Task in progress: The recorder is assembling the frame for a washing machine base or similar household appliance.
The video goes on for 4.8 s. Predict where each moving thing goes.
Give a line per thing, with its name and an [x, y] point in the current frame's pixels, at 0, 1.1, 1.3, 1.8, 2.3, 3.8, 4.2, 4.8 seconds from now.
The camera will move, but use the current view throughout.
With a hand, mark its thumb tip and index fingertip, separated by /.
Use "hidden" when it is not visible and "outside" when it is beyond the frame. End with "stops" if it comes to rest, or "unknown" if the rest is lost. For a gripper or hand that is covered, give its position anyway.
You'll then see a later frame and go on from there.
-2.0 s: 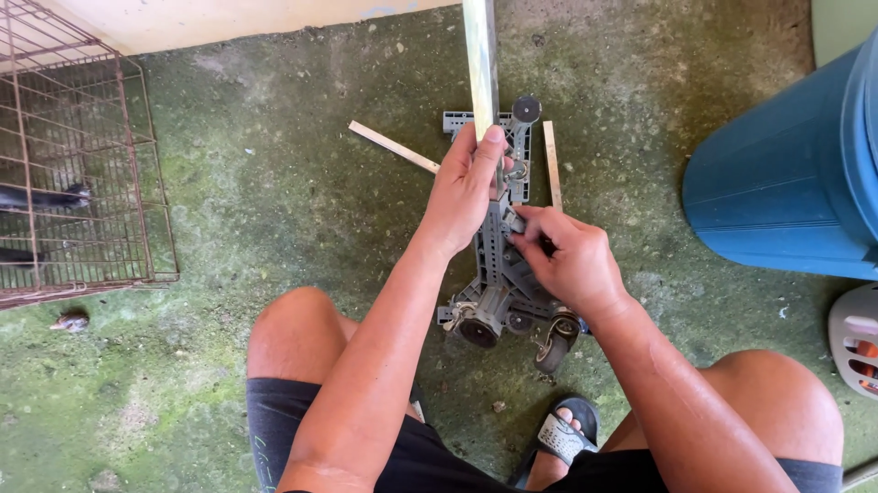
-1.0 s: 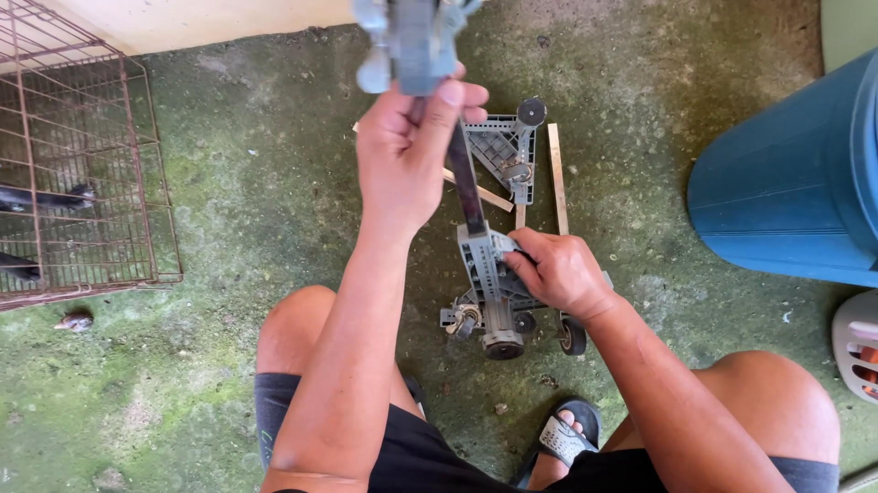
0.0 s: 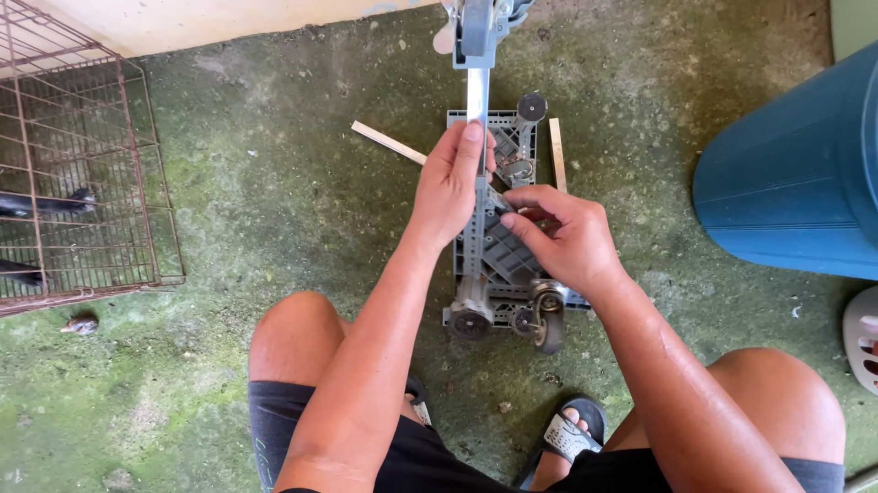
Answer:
gray wheeled base half with two corner brackets: [476, 151] [524, 191] [524, 200] [526, 197] [452, 191] [360, 239] [361, 213] [384, 164]
square metal tube: [412, 153] [412, 153] [412, 153] [412, 153] [412, 153] [433, 184] [449, 143] [550, 88]
left hand: [471, 129]/[493, 151] [517, 182]/[534, 210] [522, 192]/[539, 205] [532, 198]/[522, 206] [473, 196]/[461, 207] [369, 228]/[363, 247] [372, 191]/[369, 216] [393, 170]/[385, 153]
right hand: [507, 220]/[512, 191] [541, 194]/[528, 152] [586, 136]/[636, 90] [534, 173]/[570, 130] [531, 187]/[556, 132] [472, 234]/[473, 211] [474, 193]/[485, 196] [539, 165]/[533, 156]

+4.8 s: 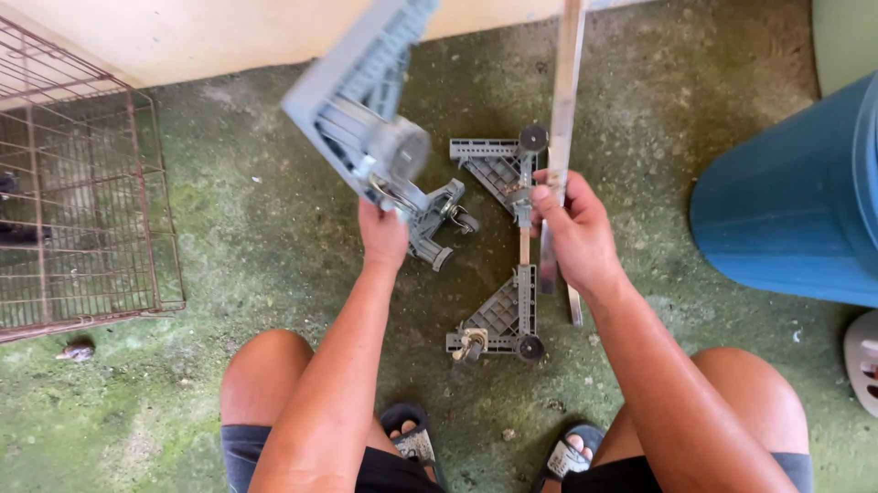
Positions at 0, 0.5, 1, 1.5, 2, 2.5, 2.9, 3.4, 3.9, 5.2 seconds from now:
gray wheeled base half with two corner brackets: [388, 185] [381, 205] [407, 217] [436, 196] [451, 202] [448, 287] [455, 299] [444, 290] [477, 291] [463, 292]
square metal tube: [561, 123] [540, 134] [674, 128] [598, 85] [571, 90] [633, 144] [621, 125] [635, 140] [630, 108] [618, 92]
left hand: [397, 191]/[389, 175] [400, 174]/[398, 194] [425, 196]/[418, 218] [455, 188]/[441, 171] [460, 206]/[458, 191] [454, 268]/[445, 277] [462, 287]/[455, 292] [457, 270]/[446, 280] [492, 278]/[482, 286] [475, 278]/[465, 289]
right hand: [542, 187]/[536, 179] [504, 209]/[499, 193] [575, 145]/[588, 131] [469, 164]/[494, 140] [458, 173]/[493, 144] [535, 150]/[558, 132] [509, 154]/[532, 145] [549, 144]/[573, 135] [514, 168]/[522, 133] [511, 154]/[523, 144]

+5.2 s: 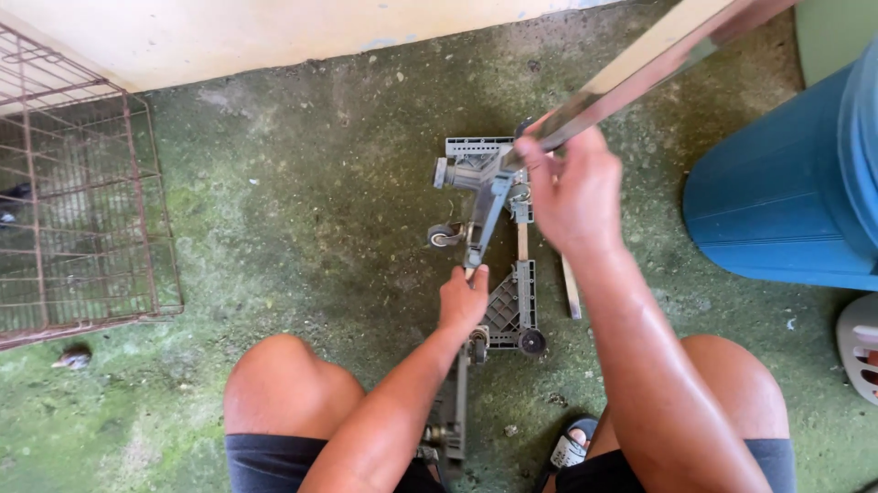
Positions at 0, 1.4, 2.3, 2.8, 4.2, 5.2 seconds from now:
gray wheeled base half with two corner brackets: [469, 281] [460, 271] [446, 268] stops
square metal tube: [631, 75] [546, 104] [511, 130] [502, 140] [509, 136] [511, 136]
left hand: [481, 267]/[471, 278] [488, 193]/[470, 179] [484, 192]/[464, 175] [482, 190]/[464, 185] [469, 205]/[469, 157] [472, 205]/[470, 154]
right hand: [523, 139]/[535, 129] [495, 150]/[512, 150] [487, 149]/[500, 141] [482, 156]/[491, 156] [474, 183]/[491, 163] [477, 178]/[497, 170]

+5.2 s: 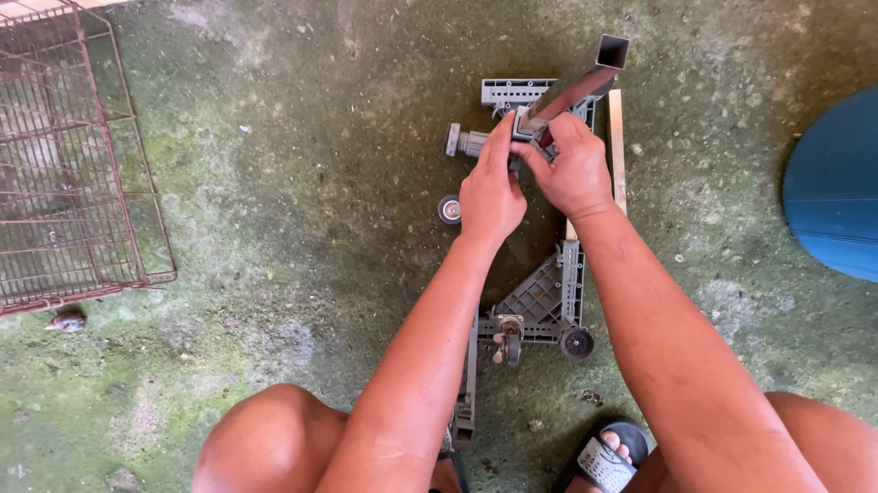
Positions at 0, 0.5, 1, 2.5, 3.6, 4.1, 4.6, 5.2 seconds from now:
gray wheeled base half with two corner brackets: [473, 260] [478, 254] [480, 251] [486, 169] [516, 126] [504, 132] [507, 125] [513, 120]
square metal tube: [569, 88] [562, 78] [569, 77] [511, 51] hidden hidden outside outside
square metal tube: [617, 171] [617, 171] [626, 169] [480, 144] [598, 204] [629, 242] [544, 397] [585, 418]
left hand: [507, 179]/[509, 114] [512, 173]/[494, 138] [501, 233]/[478, 208] [458, 227]/[464, 212] [514, 229]/[508, 226] [513, 246]/[504, 235] [495, 251]/[509, 238] [509, 268]/[517, 231]
right hand: [517, 145]/[544, 136] [549, 150]/[568, 119] [612, 212]/[626, 195] [480, 219]/[503, 213] [611, 204]/[581, 184] [586, 273]/[563, 223] [504, 344]/[503, 298] [521, 337]/[533, 306]

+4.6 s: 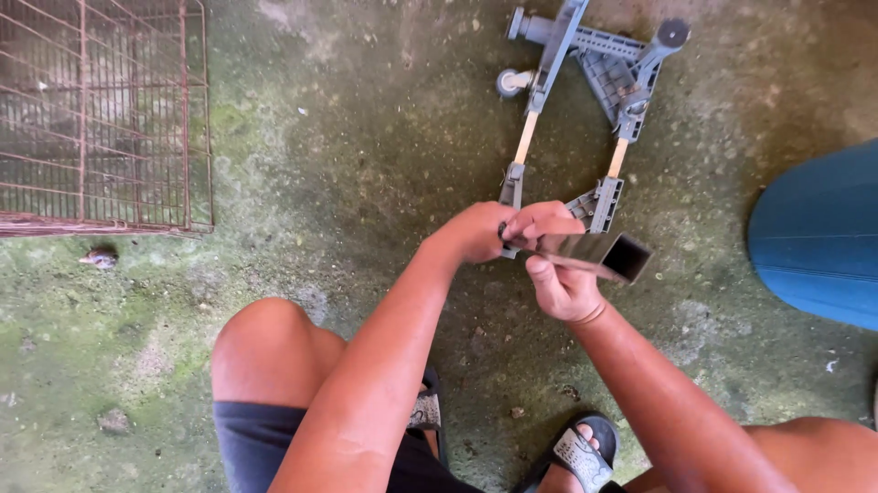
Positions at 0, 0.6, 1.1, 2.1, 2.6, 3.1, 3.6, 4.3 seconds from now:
square metal tube: [571, 16] [581, 5] [585, 6] [576, 15] [578, 15] [574, 12] [587, 2] [581, 23]
square metal tube: [576, 252] [599, 276] [601, 270] [586, 281] [551, 241] [548, 244] [559, 254] [539, 248]
left hand: [501, 241]/[515, 231] [512, 255]/[522, 225] [514, 254]/[528, 223] [506, 231]/[522, 220] [513, 240]/[523, 229] [502, 240]/[520, 231] [505, 256]/[523, 220] [512, 254]/[522, 224]
right hand: [530, 261]/[532, 230] [539, 266]/[551, 242] [543, 266]/[555, 240] [537, 283]/[529, 254] [522, 252]/[526, 228] [521, 253]/[527, 231] stops

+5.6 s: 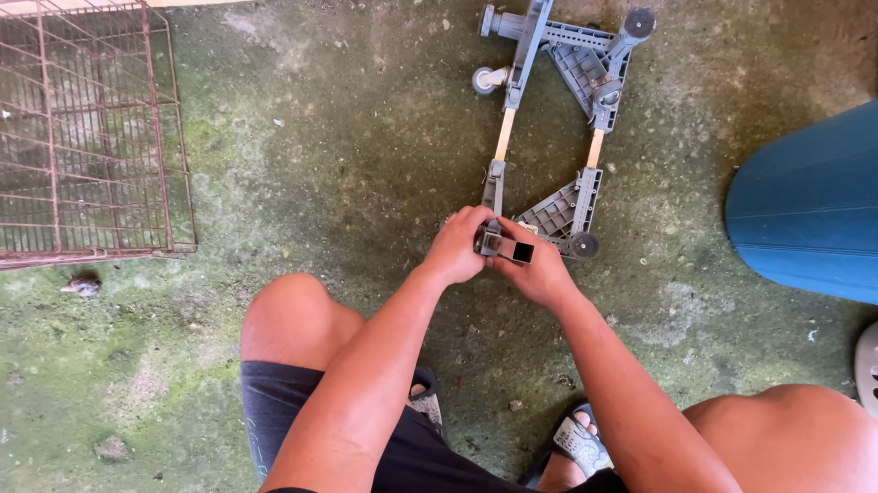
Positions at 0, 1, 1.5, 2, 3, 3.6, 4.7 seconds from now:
gray wheeled base half with two corner brackets: [505, 134] [504, 138] [505, 142] [507, 141] [497, 131] [509, 98] [419, 131]
gray wheeled base half with two corner brackets: [595, 149] [595, 149] [595, 149] [595, 149] [586, 147] [626, 96] [603, 171]
square metal tube: [538, 14] [538, 18] [538, 20] [540, 19] [542, 7] outside [596, 73]
square metal tube: [508, 248] [501, 254] [498, 255] [499, 254] [527, 253] [528, 91] [484, 288]
left hand: [490, 258]/[492, 222] [487, 264]/[493, 229] [487, 265]/[495, 229] [486, 265]/[495, 231] [494, 258]/[499, 225] [501, 184]/[492, 161] [446, 262]/[446, 260]
right hand: [488, 264]/[500, 216] [484, 264]/[494, 230] [482, 267]/[495, 237] [484, 266]/[496, 240] [553, 248]/[557, 227] [577, 195]/[607, 163] [561, 257]/[585, 233]

